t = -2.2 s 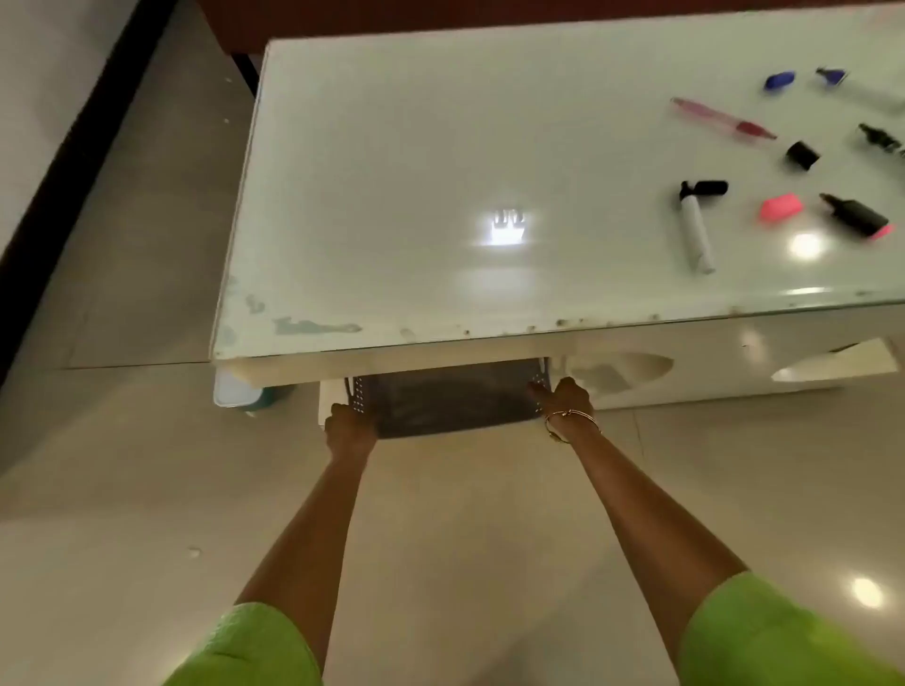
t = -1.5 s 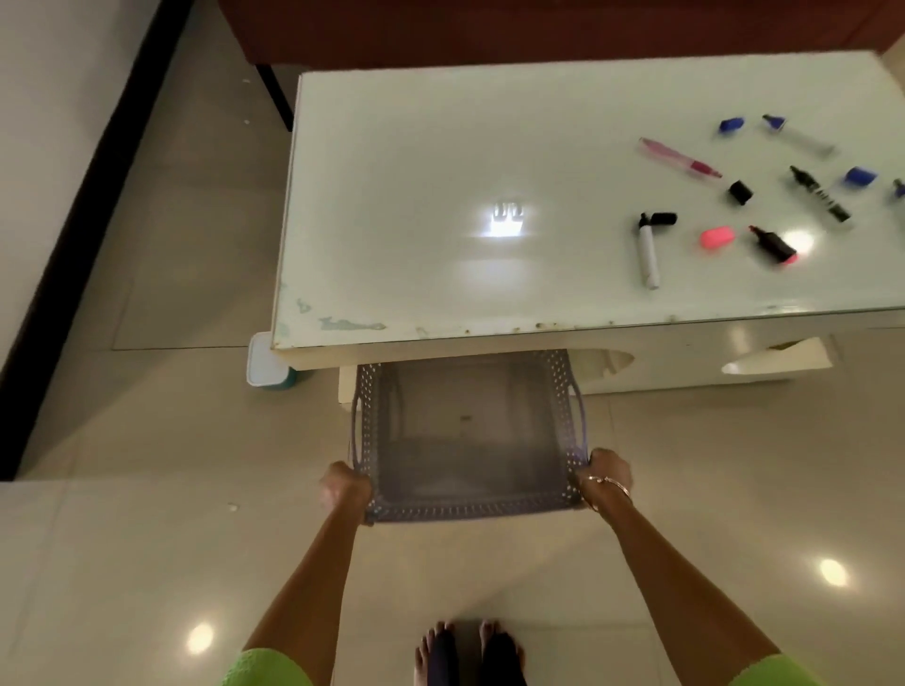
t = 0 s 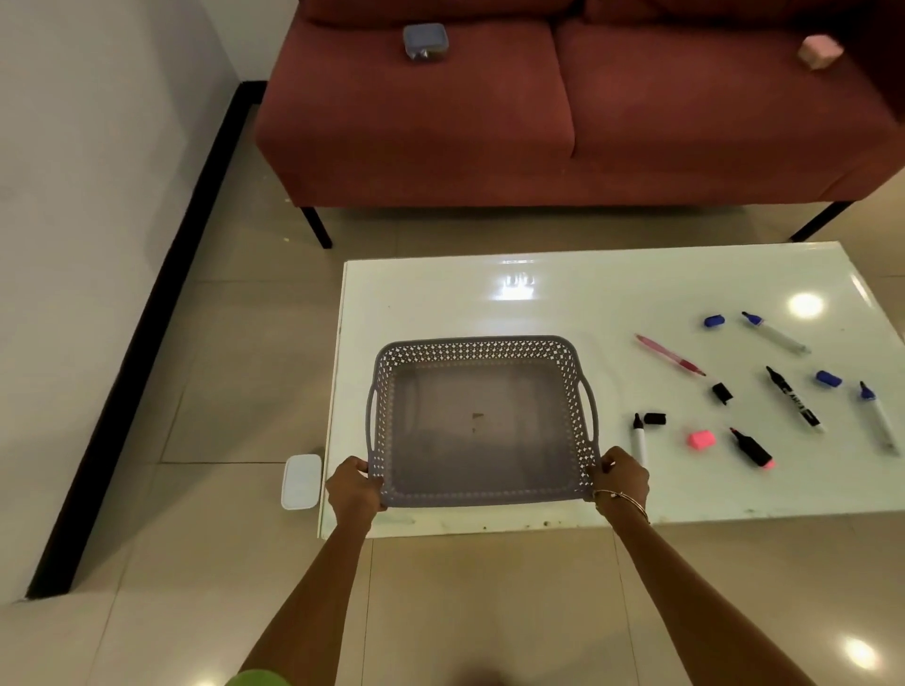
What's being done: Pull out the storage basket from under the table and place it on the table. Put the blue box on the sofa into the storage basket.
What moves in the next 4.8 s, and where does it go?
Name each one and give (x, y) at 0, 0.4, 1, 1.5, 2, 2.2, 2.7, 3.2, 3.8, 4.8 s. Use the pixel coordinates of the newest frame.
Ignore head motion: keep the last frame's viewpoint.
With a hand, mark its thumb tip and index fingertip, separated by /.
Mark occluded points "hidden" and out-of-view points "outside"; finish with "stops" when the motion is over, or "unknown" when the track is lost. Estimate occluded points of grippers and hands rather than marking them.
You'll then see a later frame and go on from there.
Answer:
blue square box: (426, 40) (426, 40) (426, 40) (426, 40) (426, 40) (426, 40) (426, 43) (445, 40) (484, 269) (424, 372)
left hand: (386, 481)/(373, 472) (409, 448)/(376, 397) (219, 330)/(182, 276) (147, 186)/(133, 135) (241, 11)/outside outside (369, 14)/(367, 1) (404, 9)/outside (467, 150)/(507, 150) (454, 268)/(496, 259)
right hand: (598, 469)/(599, 476) (515, 439)/(551, 395) (261, 321)/(316, 281) (204, 194)/(275, 189) (285, 17)/(341, 35) outside (430, 32)/(452, 52) (444, 47)/(457, 45) (471, 280)/(492, 301) (444, 364)/(478, 393)

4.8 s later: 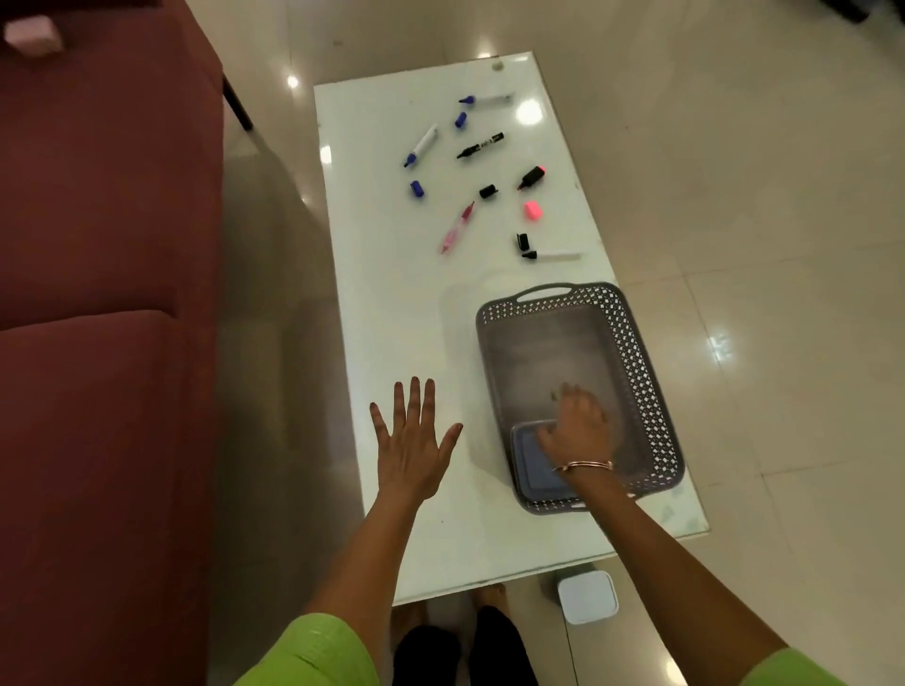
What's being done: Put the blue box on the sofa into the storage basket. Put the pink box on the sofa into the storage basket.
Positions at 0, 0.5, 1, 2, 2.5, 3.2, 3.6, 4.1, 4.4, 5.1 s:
small pink box: (32, 35) (32, 35) (32, 35) (25, 37) (122, 14) (490, 235) (548, 384) (536, 394) (535, 394) (529, 400)
left hand: (457, 424)/(426, 378) (194, 288)/(162, 251) outside outside (64, 13)/outside (423, 179)/(452, 153) (494, 315)/(522, 287) (511, 328)/(533, 307) (522, 336)/(545, 314) (657, 490)/(673, 435)
right hand: (544, 427)/(567, 387) (235, 279)/(275, 241) (28, 110)/(87, 88) (43, 53)/(23, 12) (123, 35)/(139, 5) (459, 239)/(508, 246) (523, 354)/(548, 407) (517, 377)/(557, 401) (515, 375)/(559, 402) (647, 525)/(700, 531)

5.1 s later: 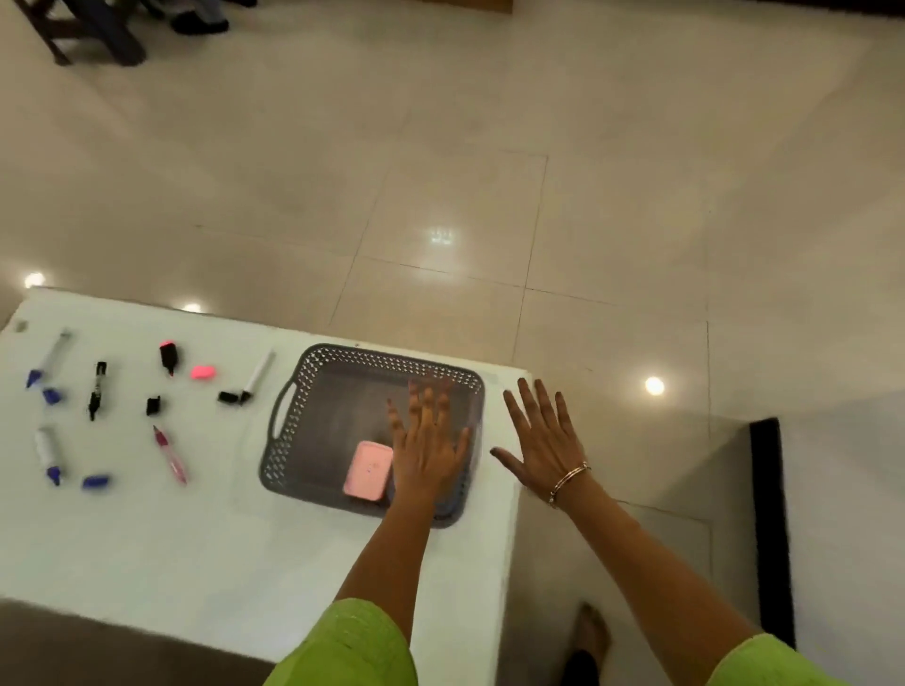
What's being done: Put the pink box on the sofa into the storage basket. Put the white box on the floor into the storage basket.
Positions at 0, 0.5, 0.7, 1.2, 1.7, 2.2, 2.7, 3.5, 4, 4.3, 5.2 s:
white-lidded teal box: (569, 465) (569, 465) (569, 465) (561, 469) (602, 433) (506, 341) (446, 410) stops
left hand: (467, 425)/(437, 386) (599, 433)/(564, 406) (588, 457)/(563, 428) (559, 459)/(537, 437) (595, 450)/(572, 424) (488, 406)/(444, 380) (386, 453)/(342, 451) (336, 365)/(291, 405) (249, 298)/(207, 337) (164, 296)/(147, 344) (178, 271)/(183, 273)
right hand: (491, 443)/(513, 399) (591, 460)/(595, 409) (591, 452)/(597, 419) (563, 470)/(567, 446) (607, 436)/(616, 416) (516, 334)/(508, 293) (437, 404)/(400, 403) (348, 345)/(304, 337) (247, 281)/(211, 294) (171, 284)/(148, 301) (164, 276)/(165, 281)

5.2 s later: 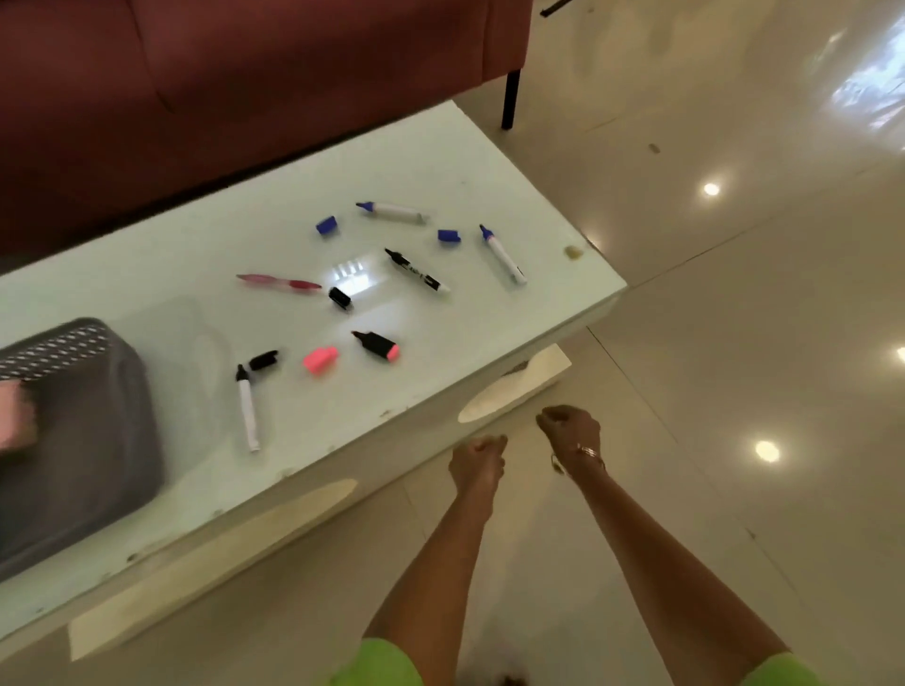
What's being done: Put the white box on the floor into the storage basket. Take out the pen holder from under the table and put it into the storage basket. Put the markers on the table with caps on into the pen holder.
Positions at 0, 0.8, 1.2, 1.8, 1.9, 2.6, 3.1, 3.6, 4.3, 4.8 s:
compartmented pen holder: hidden (515, 371) (575, 432) (313, 373) (205, 378) (49, 442) (18, 422) (28, 420) stops
black-bodied pink highlighter: (378, 345) (378, 345) (378, 345) (378, 345) (378, 345) (378, 345) (378, 345) (378, 345) (348, 324) (306, 337)
pink highlighter cap: (320, 359) (320, 359) (320, 359) (320, 359) (320, 359) (320, 359) (320, 359) (320, 359) (309, 345) (272, 357)
left hand: (509, 439)/(508, 443) (458, 383)/(456, 392) (546, 448)/(539, 453) (301, 441)/(288, 465) (191, 447)/(187, 470) (54, 473)/(50, 475) (25, 413)/(48, 440) (299, 381)/(285, 344) (312, 347)/(302, 335) (265, 351)/(267, 336)
right hand: (536, 421)/(539, 417) (537, 365)/(532, 370) (611, 452)/(613, 459) (355, 312)/(358, 327) (221, 306)/(232, 316) (22, 375)/(42, 375) (20, 353)/(43, 329) (336, 335)/(349, 308) (343, 334)/(333, 316) (289, 336)/(277, 328)

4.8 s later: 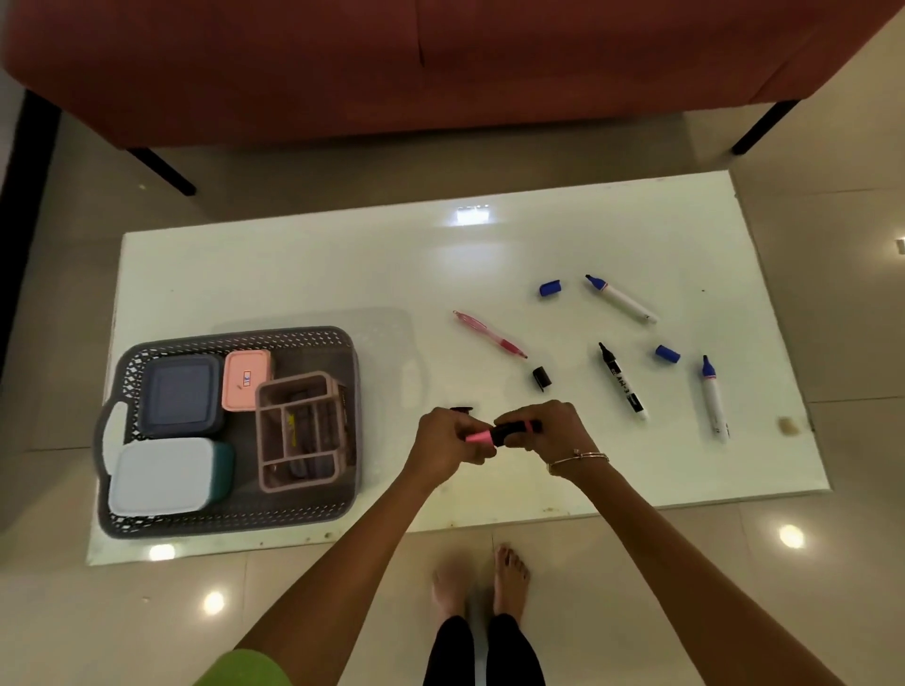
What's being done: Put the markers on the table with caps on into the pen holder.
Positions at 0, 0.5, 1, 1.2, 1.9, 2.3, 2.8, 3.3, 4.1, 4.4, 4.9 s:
black-bodied pink highlighter: (515, 430) (406, 403) (284, 390) (314, 388) stops
pink highlighter cap: (481, 437) (377, 398) (295, 386) (314, 384) stops
white marker with black tip: (438, 435) (438, 435) (438, 435) (439, 433) (440, 427) (437, 403) (427, 401) (408, 392) (273, 394) (278, 381) (290, 391)
black marker cap: (461, 410) (461, 410) (461, 410) (461, 410) (454, 413) (468, 374) (445, 376) (418, 371) (253, 365) (264, 357) (283, 375)
left hand: (492, 454)/(493, 431) (357, 423)/(360, 378) (239, 413)/(225, 381) (292, 398)/(281, 367) (439, 434)/(429, 433) (437, 411)/(433, 399) (428, 404)/(428, 395) (405, 400)/(402, 400) (214, 427)/(199, 413) (215, 422)/(208, 406) (275, 412)/(268, 396)
right hand: (511, 440)/(500, 423) (390, 411)/(392, 397) (302, 377)/(306, 363) (338, 381)/(330, 356) (458, 430)/(448, 407) (478, 370)/(470, 359) (456, 371)/(450, 359) (421, 368)/(411, 358) (237, 373)/(231, 345) (252, 366)/(243, 342) (280, 385)/(273, 340)

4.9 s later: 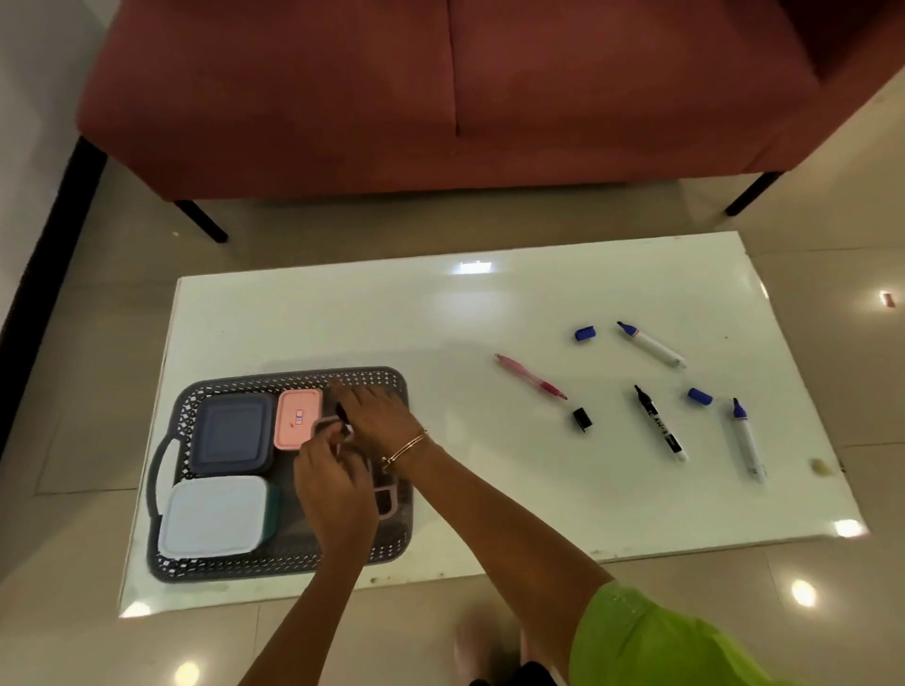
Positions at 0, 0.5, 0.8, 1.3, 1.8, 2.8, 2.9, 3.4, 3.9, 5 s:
black marker with white lettering: (660, 423) (660, 423) (660, 423) (654, 401) (626, 409) (491, 410) (459, 407) (311, 427) (346, 423) (346, 423)
black marker cap: (581, 419) (612, 415) (631, 412) (694, 395) (657, 382) (517, 372) (483, 365) (302, 407) (346, 404) (346, 404)
pink ballpoint pen: (532, 378) (532, 378) (532, 378) (532, 378) (532, 378) (532, 378) (532, 378) (532, 378) (532, 378) (350, 401)
left hand: (348, 448)/(340, 431) (565, 391)/(567, 371) (600, 400)/(585, 385) (666, 412)/(647, 416) (632, 419)/(623, 406) (503, 414)/(490, 399) (474, 413)/(452, 388) (240, 494)/(225, 480) (291, 456)/(280, 433) (269, 475)/(250, 448)
right hand: (344, 422)/(338, 378) (565, 442)/(575, 420) (630, 417)/(625, 400) (697, 392)/(701, 382) (661, 375)/(659, 369) (498, 389)/(513, 367) (466, 384)/(482, 353) (310, 418)/(295, 392) (362, 398)/(363, 376) (351, 391)/(353, 387)

